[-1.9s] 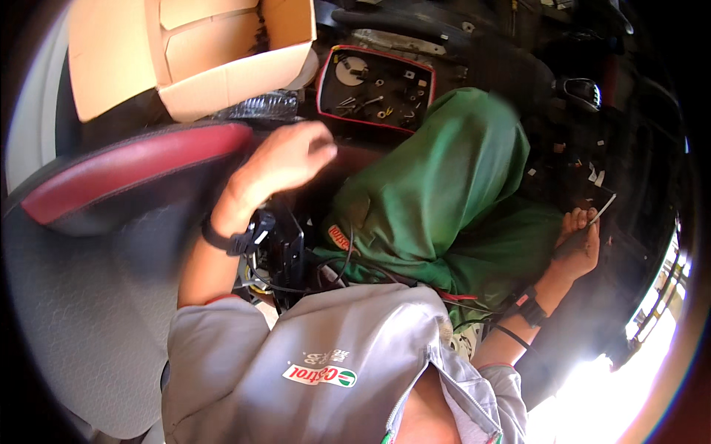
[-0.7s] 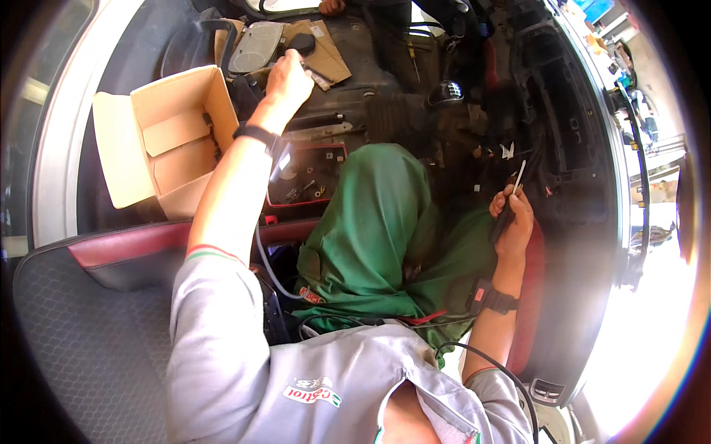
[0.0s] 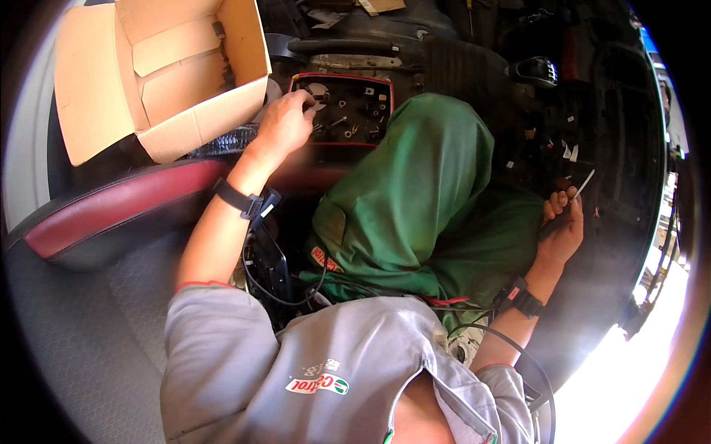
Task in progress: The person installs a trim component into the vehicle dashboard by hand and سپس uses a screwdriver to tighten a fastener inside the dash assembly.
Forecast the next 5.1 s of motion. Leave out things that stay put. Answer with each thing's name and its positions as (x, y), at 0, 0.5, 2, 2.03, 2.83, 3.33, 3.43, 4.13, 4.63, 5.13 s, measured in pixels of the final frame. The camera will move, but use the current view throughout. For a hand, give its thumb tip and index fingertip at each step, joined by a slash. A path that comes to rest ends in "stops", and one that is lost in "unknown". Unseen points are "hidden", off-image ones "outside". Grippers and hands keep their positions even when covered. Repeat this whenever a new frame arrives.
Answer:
left hand: (313, 111)/(310, 102) (362, 123)/(364, 112) (378, 127)/(387, 120) (378, 127)/(386, 121) (335, 104)/(339, 95) (367, 123)/(375, 117) (363, 121)/(371, 112) (368, 109)/(368, 109) (343, 80)/(341, 88) (326, 67)/(330, 73)

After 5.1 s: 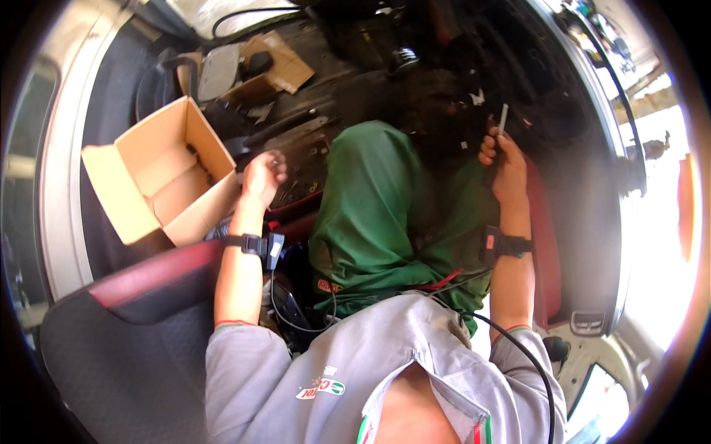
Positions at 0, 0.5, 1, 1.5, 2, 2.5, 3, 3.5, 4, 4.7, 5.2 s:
black-handled screwdriver: (498, 142) (504, 143) (500, 139) (471, 134) (429, 116) (451, 92) (470, 167) (470, 171) (464, 160) (504, 126) (520, 117)
small metal screw: hidden hidden hidden (322, 138) (415, 109) (453, 122) (490, 136) (518, 150) (521, 129) (543, 109) (547, 107)
left hand: (273, 152)/(278, 155) (310, 164)/(309, 156) (312, 159)/(310, 161) (320, 137)/(319, 136) (409, 116)/(410, 114) (438, 111)/(430, 116) (456, 174)/(437, 188) (455, 180)/(436, 192) (451, 161)/(435, 179) (498, 135)/(480, 135) (512, 126)/(497, 120)
right hand: (503, 137)/(493, 131) (510, 134)/(502, 130) (506, 133)/(498, 129) (465, 130)/(458, 132) (415, 105)/(405, 121) (454, 73)/(442, 77) (529, 143)/(511, 137) (528, 145)/(512, 142) (521, 135)/(506, 131) (551, 111)/(540, 99) (551, 110)/(534, 103)

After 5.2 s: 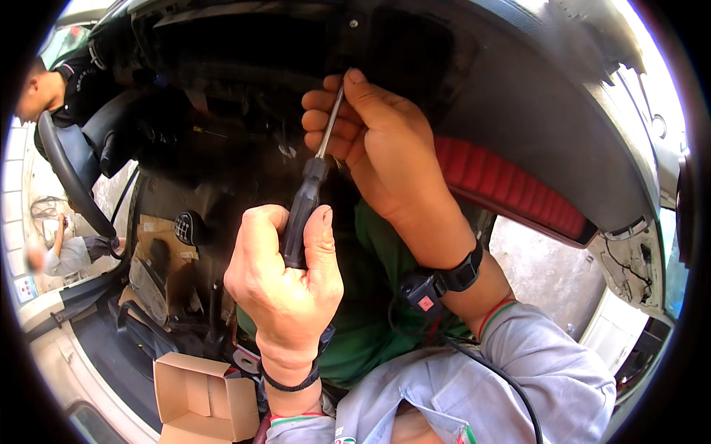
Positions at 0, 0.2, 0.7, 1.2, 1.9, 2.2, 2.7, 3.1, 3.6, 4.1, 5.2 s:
black-handled screwdriver: (317, 166) (318, 163) (307, 143) (290, 139) (287, 150) (287, 149) (290, 141) (292, 143) (294, 142) (299, 142) (305, 139)
left hand: (315, 208)/(290, 230) (322, 201)/(293, 224) (309, 185)/(271, 195) (263, 193)/(259, 203) (279, 194)/(251, 190) (274, 182)/(268, 201) (288, 179)/(263, 186) (260, 164)/(300, 200) (301, 166)/(288, 183) (297, 169)/(298, 196) (316, 174)/(291, 187)
right hand: (357, 68)/(328, 86) (357, 66)/(325, 90) (323, 127)/(299, 141) (307, 131)/(279, 137) (293, 139)/(266, 149) (297, 132)/(271, 149) (303, 101)/(263, 135) (302, 96)/(270, 137) (303, 106)/(280, 149) (288, 126)/(275, 153) (295, 128)/(287, 153)

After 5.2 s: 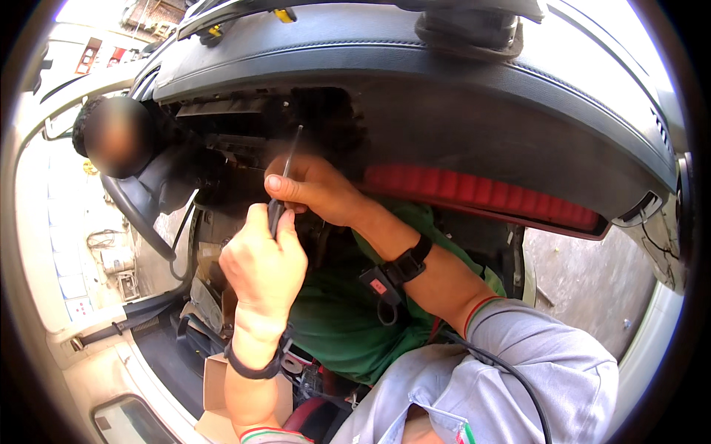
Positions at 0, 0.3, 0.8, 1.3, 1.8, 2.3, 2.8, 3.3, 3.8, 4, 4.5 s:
black-handled screwdriver: (281, 185) (279, 188) (281, 187) (274, 189) (279, 185) (278, 181) (280, 175) (283, 188) (270, 168) (270, 167) (264, 160)
left hand: (289, 207)/(279, 217) (264, 200)/(292, 220) (277, 198)/(290, 221) (268, 199)/(263, 207) (252, 198)/(248, 207) (252, 188)/(253, 199) (256, 186)/(255, 197) (267, 208)/(261, 209) (257, 195)/(251, 189) (252, 193)/(250, 186) (224, 173)/(226, 165)
right hand: (268, 182)/(275, 194) (268, 178)/(272, 195) (273, 175)/(276, 197) (276, 159)/(268, 183) (276, 138)/(277, 160) (281, 134)/(284, 160) (280, 136)/(295, 161) (280, 150)/(286, 173) (268, 130)/(264, 157) (269, 128)/(263, 154) (264, 130)/(260, 140)

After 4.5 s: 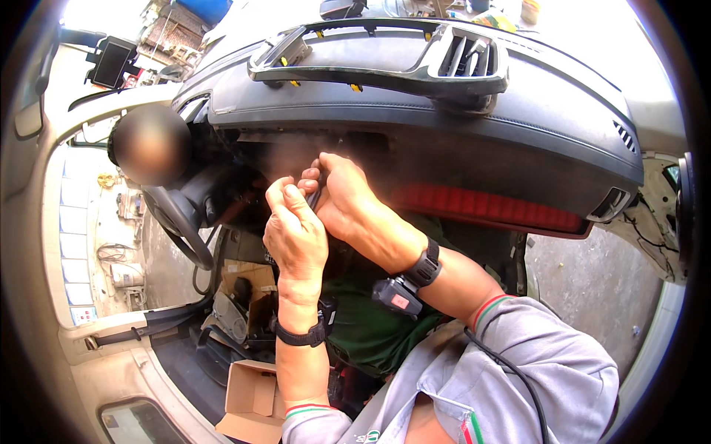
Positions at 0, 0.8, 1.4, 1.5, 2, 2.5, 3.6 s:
black-handled screwdriver: (322, 180) (325, 182) (329, 182) (327, 184) (328, 187) (336, 187) (334, 186)
left hand: (296, 186)/(292, 181) (301, 191)/(297, 187) (308, 197)/(302, 197) (310, 197)/(295, 197) (312, 193)/(329, 223) (342, 205)/(327, 210) (334, 202)/(329, 191)
right hand: (319, 158)/(317, 165) (312, 157)/(321, 172) (320, 152)/(334, 169) (319, 161)/(321, 174) (325, 178)/(314, 175) (342, 182)/(325, 202) (347, 167)/(344, 188)

